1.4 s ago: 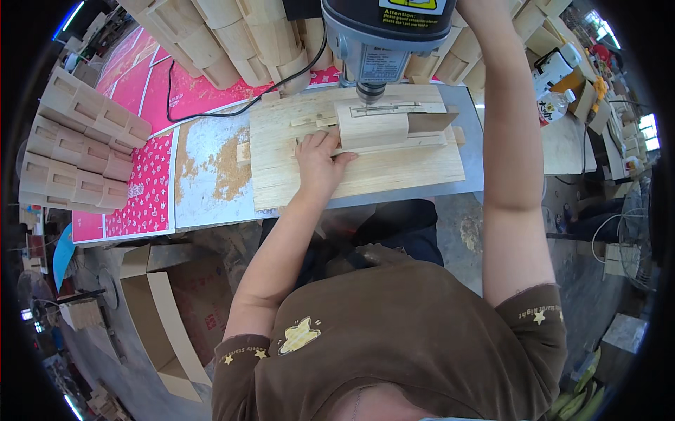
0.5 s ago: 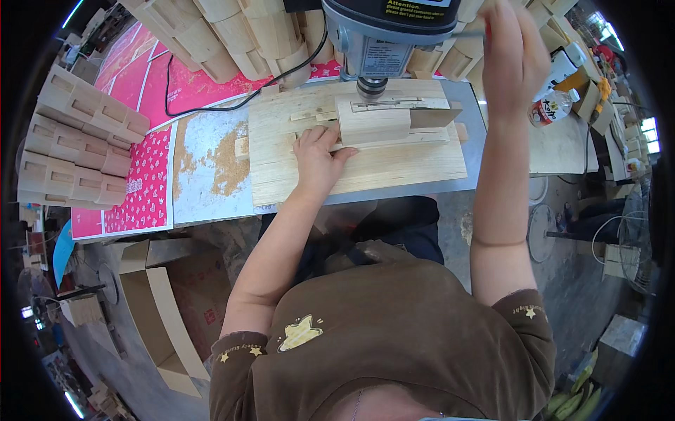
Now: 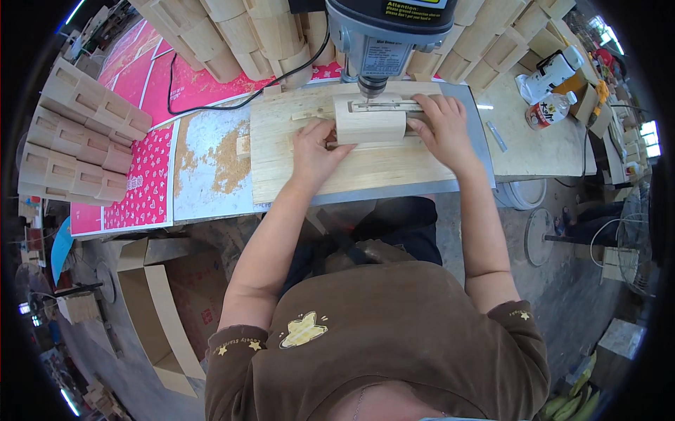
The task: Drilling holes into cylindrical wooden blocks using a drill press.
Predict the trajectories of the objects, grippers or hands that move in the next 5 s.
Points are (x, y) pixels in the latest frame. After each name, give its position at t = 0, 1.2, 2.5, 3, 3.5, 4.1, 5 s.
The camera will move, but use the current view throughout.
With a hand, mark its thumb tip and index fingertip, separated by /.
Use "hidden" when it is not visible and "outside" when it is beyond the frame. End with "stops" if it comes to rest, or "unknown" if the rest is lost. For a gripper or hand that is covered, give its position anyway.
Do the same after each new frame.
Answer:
cylindrical wooden block: (370, 120) (309, 161) (394, 157) (391, 157) (378, 135) (349, 121) (350, 122)
wooden drilling jig with metal guide: (409, 123) (393, 157) (432, 157) (430, 156) (415, 138) (389, 122) (392, 124)
left hand: (352, 149)/(341, 129) (285, 150)/(282, 166) (350, 140)/(349, 154) (297, 142)/(298, 132) (360, 177)/(343, 140) (332, 156)/(321, 127) (330, 155)/(318, 134)
right hand: (419, 109)/(421, 98) (415, 151)/(419, 132) (433, 157)/(439, 138) (434, 157)/(441, 138) (422, 140)/(425, 115) (483, 46)/(496, 28) (428, 104)/(424, 98)

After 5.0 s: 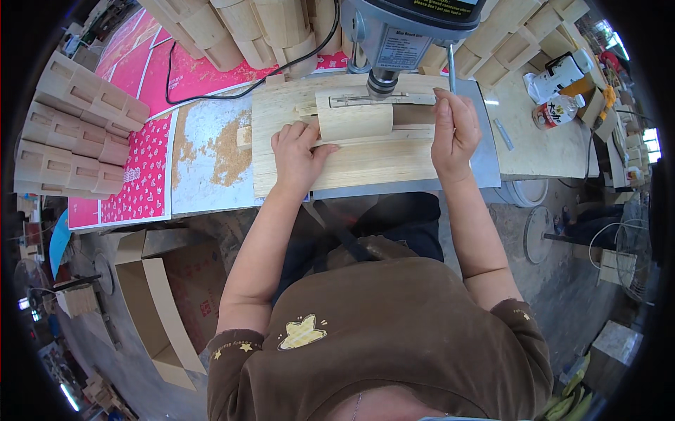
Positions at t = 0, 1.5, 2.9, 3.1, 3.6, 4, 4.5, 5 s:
cylindrical wooden block: (354, 115) (378, 113) (374, 137) (384, 124) (356, 113) stops
wooden drilling jig with metal guide: (398, 118) (420, 117) (415, 137) (423, 129) (396, 115) stops
drill press feed lever with red knob: (451, 69) hidden hidden hidden hidden hidden (467, 46) (451, 69)
left hand: (333, 149)/(321, 126) (357, 143)/(346, 120) (358, 152)/(337, 145) (365, 169)/(344, 133) (342, 146)/(322, 113) (338, 150)/(321, 117) stops
right hand: (438, 101)/(435, 94) outside (424, 135)/(422, 112) (430, 129)/(428, 99) (403, 115)/(407, 81) (485, 37)/(490, 17) (491, 43)/(486, 43) (442, 103)/(440, 96)

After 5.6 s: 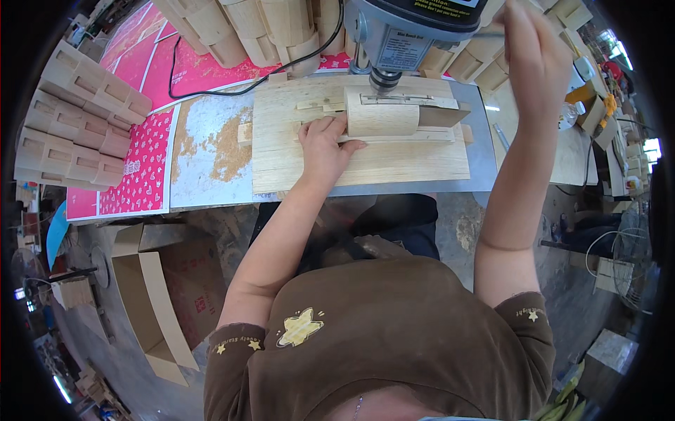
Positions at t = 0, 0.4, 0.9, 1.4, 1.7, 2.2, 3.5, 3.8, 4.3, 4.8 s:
cylindrical wooden block: (382, 113) (384, 114) (386, 113) (333, 134) (298, 145) (229, 133) (126, 133) stops
cylindrical wooden block: hidden hidden hidden hidden hidden hidden outside (198, 39) (334, 151) (352, 151)
wooden drilling jig with metal guide: (422, 119) (424, 120) (427, 120) (400, 134) (396, 144) (391, 148) (391, 147) (391, 154) (399, 149) (401, 151)
drill press feed lever with red knob: (485, 36) (456, 73) hidden hidden hidden hidden hidden hidden hidden hidden
left hand: (359, 146)/(347, 117) (363, 145)/(351, 115) (369, 140)/(356, 113) (312, 155)/(302, 137) (277, 128)/(274, 142) (223, 139)/(203, 139) outside (221, 61)/(177, 34) (317, 179)/(318, 123) (332, 173)/(346, 120)
right hand: (506, 11)/(493, 17) (449, 105)/(442, 97) outside (433, 129)/(438, 113) (429, 135)/(435, 118) (439, 146)/(444, 127) (437, 154)/(443, 136) (437, 160)/(443, 140) (431, 145)/(435, 125) (427, 148)/(431, 130)

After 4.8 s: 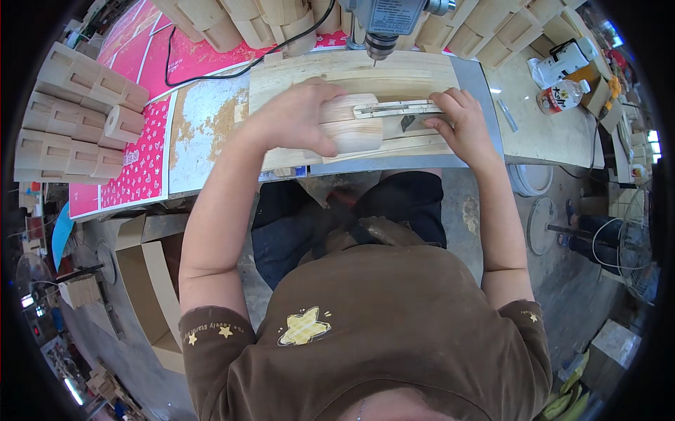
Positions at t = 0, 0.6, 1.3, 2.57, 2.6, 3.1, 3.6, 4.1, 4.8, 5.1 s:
cylindrical wooden block: (349, 124) (366, 86) (358, 91) (375, 87) (375, 89) (368, 96) (352, 91) (301, 109) (304, 129) (351, 112)
wooden drilling jig with metal guide: (401, 124) (407, 90) (399, 94) (419, 89) (419, 91) (407, 98) (387, 89) (379, 95) (390, 121) (400, 119)
drill press feed lever with red knob: hidden hidden hidden (464, 12) (460, 15) (458, 28) outside outside hidden hidden
left hand: (329, 147)/(341, 93) (353, 125)/(327, 89) (340, 126)/(321, 93) (355, 115)/(341, 90) (355, 116)/(342, 92) (351, 124)/(331, 110) (345, 117)/(334, 99) (291, 125)/(283, 104) (277, 112)/(279, 132) (327, 106)/(320, 121)
right hand: (428, 121)/(431, 101) (414, 90)/(415, 65) outside (485, 2)/(473, 10) (481, 20)/(468, 25) (453, 42)/(460, 48) outside (409, 95)/(421, 83) (425, 113)/(430, 93) (423, 115)/(428, 92)

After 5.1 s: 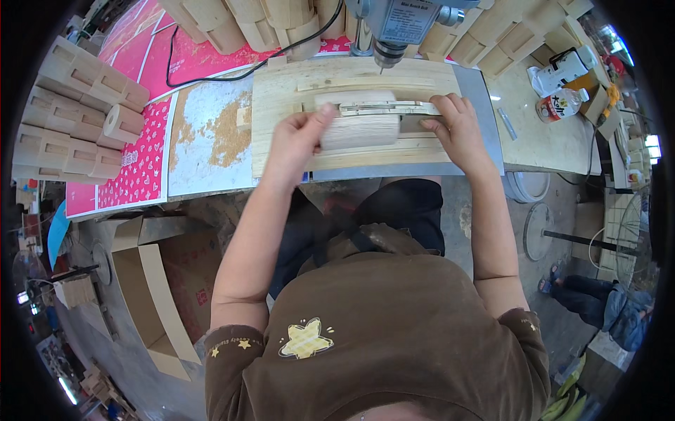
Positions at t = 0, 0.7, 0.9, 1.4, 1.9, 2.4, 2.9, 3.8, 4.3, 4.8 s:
cylindrical wooden block: (356, 119) (361, 94) (359, 95) (361, 98) (336, 104) (362, 98) (382, 98) (382, 96) (277, 122) (356, 121)
wooden drilling jig with metal guide: (404, 126) (403, 99) (402, 101) (405, 100) (373, 103) (405, 102) (418, 102) (426, 102) (388, 128) (402, 127)
drill press feed lever with red knob: hidden hidden hidden hidden (426, 54) outside (449, 53) hidden hidden hidden
left hand: (333, 112)/(325, 126) (341, 130)/(324, 96) (341, 132)/(327, 98) (336, 130)/(320, 107) (325, 131)/(313, 111) (352, 125)/(340, 105) (359, 124)/(343, 108) (362, 122)/(347, 97) (249, 122)/(249, 130) (338, 134)/(327, 127)
right hand: (427, 123)/(432, 101) (421, 95)/(425, 64) (503, 18)/(516, 2) (491, 47)/(494, 45) (439, 79)/(447, 77) outside (446, 83)/(449, 77) (446, 59)/(450, 56) (420, 119)/(428, 98) (413, 123)/(420, 103)

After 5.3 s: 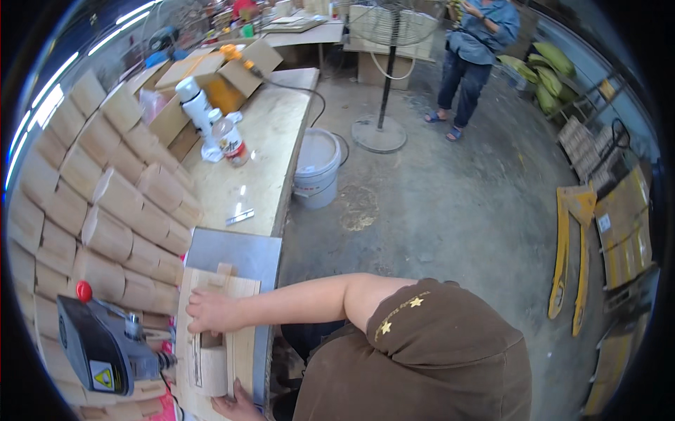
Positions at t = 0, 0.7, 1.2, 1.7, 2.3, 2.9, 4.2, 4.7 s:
cylindrical wooden block: (210, 369) (194, 367) (196, 365) (196, 366) (202, 369) (200, 352) (194, 351) (192, 344)
wooden drilling jig with metal guide: (214, 342) (198, 342) (200, 332) (198, 332) (205, 342) (206, 322) (200, 288) (199, 323)
drill press feed lever with red knob: (103, 303) (103, 303) (107, 309) (118, 319) (133, 330) (161, 292) (151, 317) (114, 303)
left hand: (231, 384)/(211, 385) (218, 381)/(206, 380) (217, 382)/(204, 379) (220, 379)/(204, 376) (224, 387)/(209, 383) (224, 374)/(206, 373) (216, 365)/(200, 362) (214, 364)/(201, 363)
right hand: (210, 332)/(195, 328) (194, 334)/(175, 326) (78, 299)/(81, 287) (85, 285)/(88, 278) (134, 330)/(140, 322) (172, 319)/(166, 320) (171, 336)/(175, 331) (77, 288)/(83, 281)

